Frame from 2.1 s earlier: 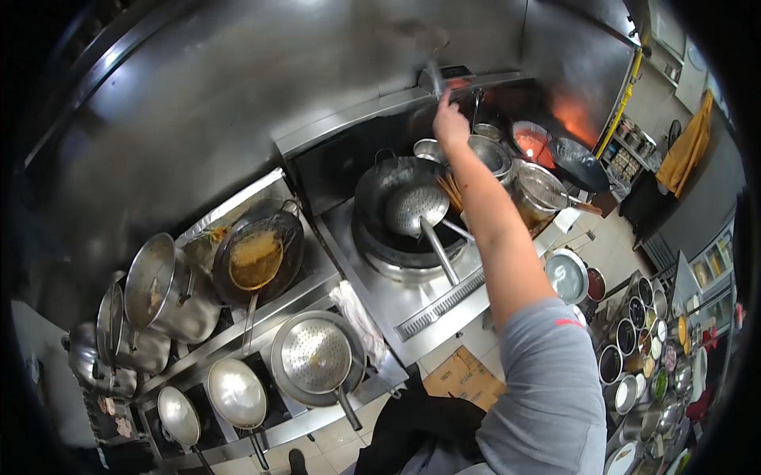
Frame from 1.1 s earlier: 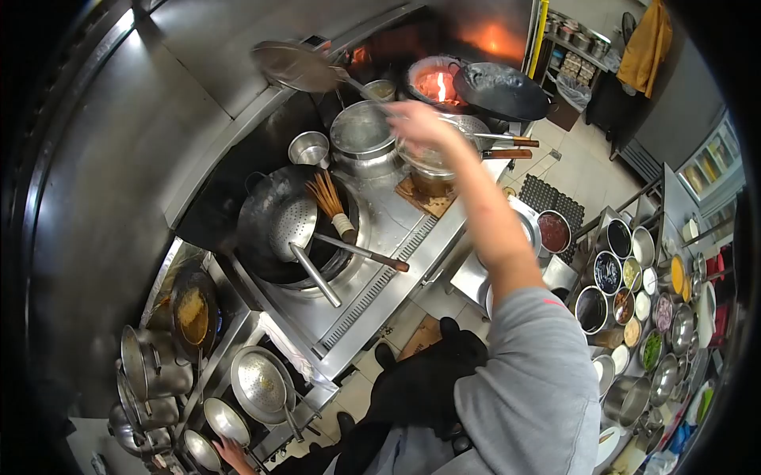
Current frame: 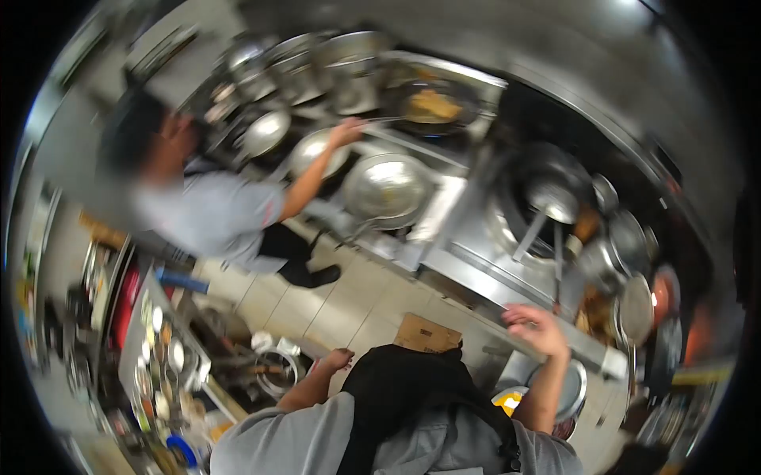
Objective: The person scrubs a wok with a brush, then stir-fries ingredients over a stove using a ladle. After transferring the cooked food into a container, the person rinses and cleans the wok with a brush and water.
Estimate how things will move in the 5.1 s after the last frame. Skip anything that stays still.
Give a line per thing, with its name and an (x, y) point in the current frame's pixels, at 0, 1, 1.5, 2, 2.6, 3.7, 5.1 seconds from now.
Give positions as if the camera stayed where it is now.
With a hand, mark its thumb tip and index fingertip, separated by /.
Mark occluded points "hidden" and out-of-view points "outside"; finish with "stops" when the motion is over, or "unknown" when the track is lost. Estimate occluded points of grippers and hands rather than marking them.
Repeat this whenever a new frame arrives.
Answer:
left hand: (353, 353)/(352, 358) (235, 340)/(238, 340) (281, 371)/(289, 371) (303, 359)/(313, 356) (247, 323)/(257, 320) (156, 264)/(160, 262) (124, 358)/(128, 360)
right hand: (512, 334)/(513, 316) (238, 308)/(243, 302) (215, 321)/(218, 316) (204, 324)/(207, 319) (180, 314)/(184, 311) (150, 262)/(151, 263) (102, 389)/(105, 391)

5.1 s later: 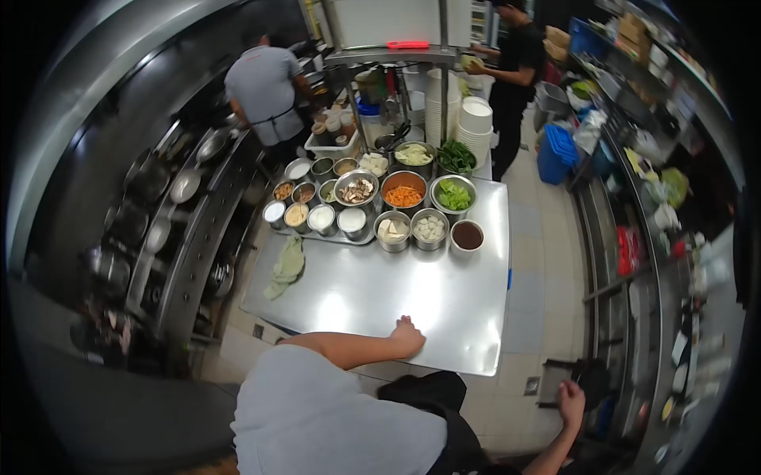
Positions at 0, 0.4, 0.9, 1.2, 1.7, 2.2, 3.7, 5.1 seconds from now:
left hand: (412, 341)/(411, 336) (404, 343)/(404, 334) (413, 338)/(415, 326) (354, 384)/(349, 370) (193, 394)/(183, 393) (177, 333)/(182, 332) (211, 117)/(215, 117) (222, 104)/(225, 106)
right hand: (560, 386)/(561, 384) (537, 323)/(535, 323) (390, 351)/(385, 342) (291, 368)/(293, 363) (214, 317)/(220, 319) (168, 214)/(171, 218) (230, 74)/(233, 74) (246, 62)/(248, 58)

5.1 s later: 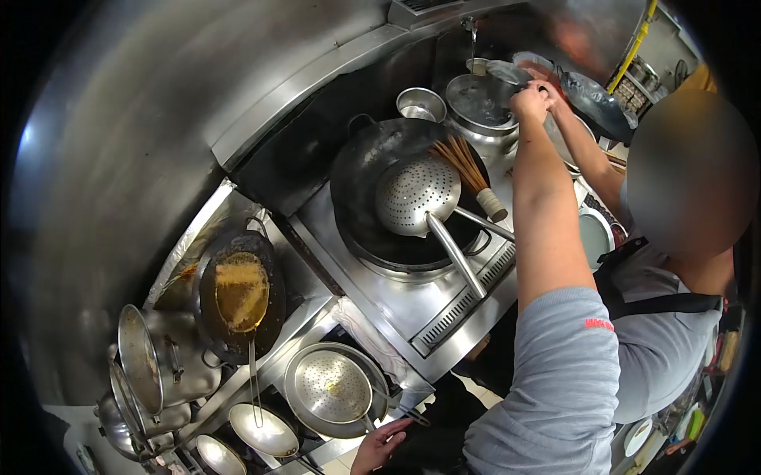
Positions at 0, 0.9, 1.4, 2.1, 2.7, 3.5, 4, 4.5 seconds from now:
left hand: (409, 435)/(412, 420) outside outside outside outside unknown
right hand: (521, 93)/(532, 86) (423, 448)/(417, 429) outside outside outside outside outside outside

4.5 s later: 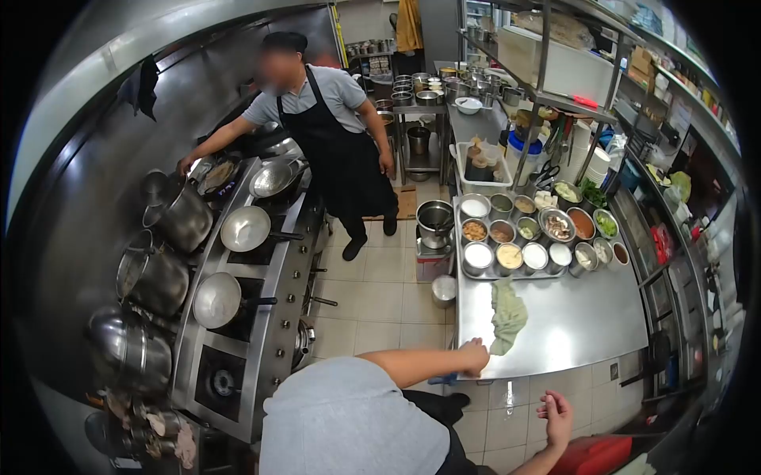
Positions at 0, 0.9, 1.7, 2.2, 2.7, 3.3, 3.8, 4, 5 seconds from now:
left hand: (475, 373)/(478, 358) (636, 335)/(627, 308) (655, 283)/(648, 285) (650, 208)/(644, 205) (618, 229)/(615, 236) (568, 115)/(565, 118) (556, 120)/(555, 124) (549, 111)/(549, 115) (484, 56)/(483, 58)
right hand: (552, 397)/(549, 392) (626, 394)/(624, 397) (662, 297)/(659, 299) (662, 266)/(659, 268) (613, 161)/(613, 163) (595, 155)/(596, 157) (541, 93)/(542, 95) (523, 71)/(523, 73) (492, 73)/(491, 72)

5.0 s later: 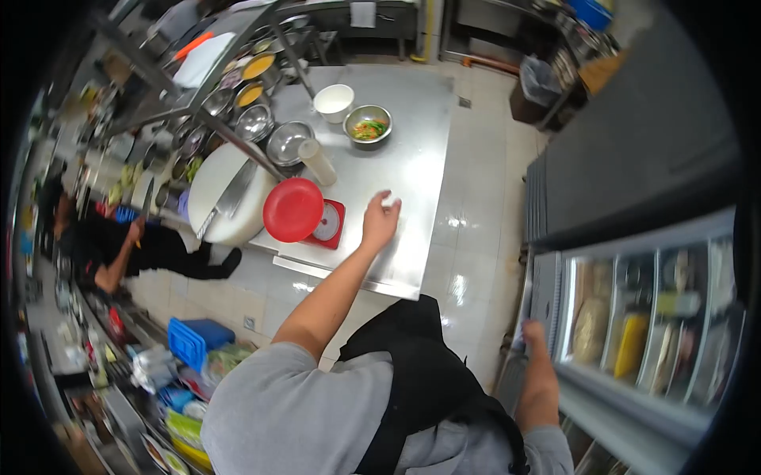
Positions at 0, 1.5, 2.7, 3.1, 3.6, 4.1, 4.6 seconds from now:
left hand: (399, 202)/(388, 193) (371, 86)/(369, 103) outside outside outside outside outside
right hand: (521, 330)/(524, 328) (490, 56)/(491, 59) (415, 15)/(416, 18) outside/(414, 3) outside outside outside

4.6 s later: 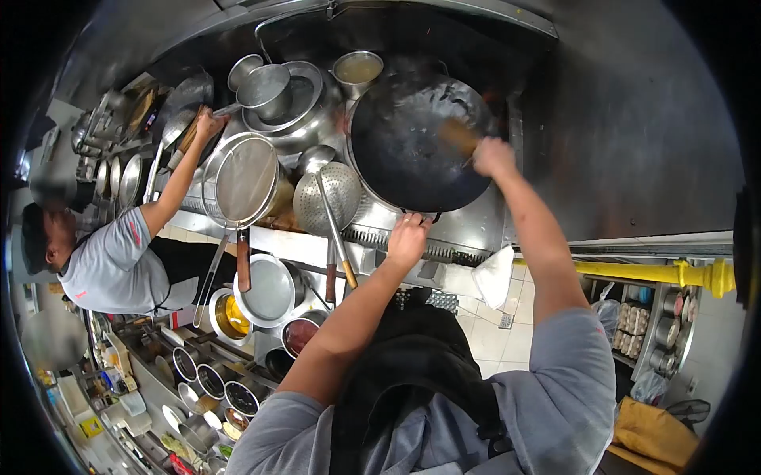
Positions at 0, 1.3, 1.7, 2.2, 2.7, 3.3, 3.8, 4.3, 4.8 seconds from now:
bamboo wok brush: (461, 139) (498, 83) (414, 175) (385, 176) (520, 190) (474, 245) stops
rolled white cloth: outside outside outside outside outside outside outside (344, 462) (172, 351)
left hand: (424, 230)/(429, 218) (425, 230)/(428, 217) (425, 231)/(427, 220) (425, 236)/(427, 220) (398, 357)/(394, 351) (360, 422)/(354, 416) outside (340, 458)/(340, 450) (188, 354)/(176, 340)
right hand: (482, 157)/(484, 148) (494, 115)/(504, 111) (433, 187)/(439, 173) (404, 202)/(401, 176) (521, 242)/(536, 221) (412, 308)/(414, 287) (383, 407)/(377, 397) (317, 378)/(322, 375) (259, 289)/(270, 294)

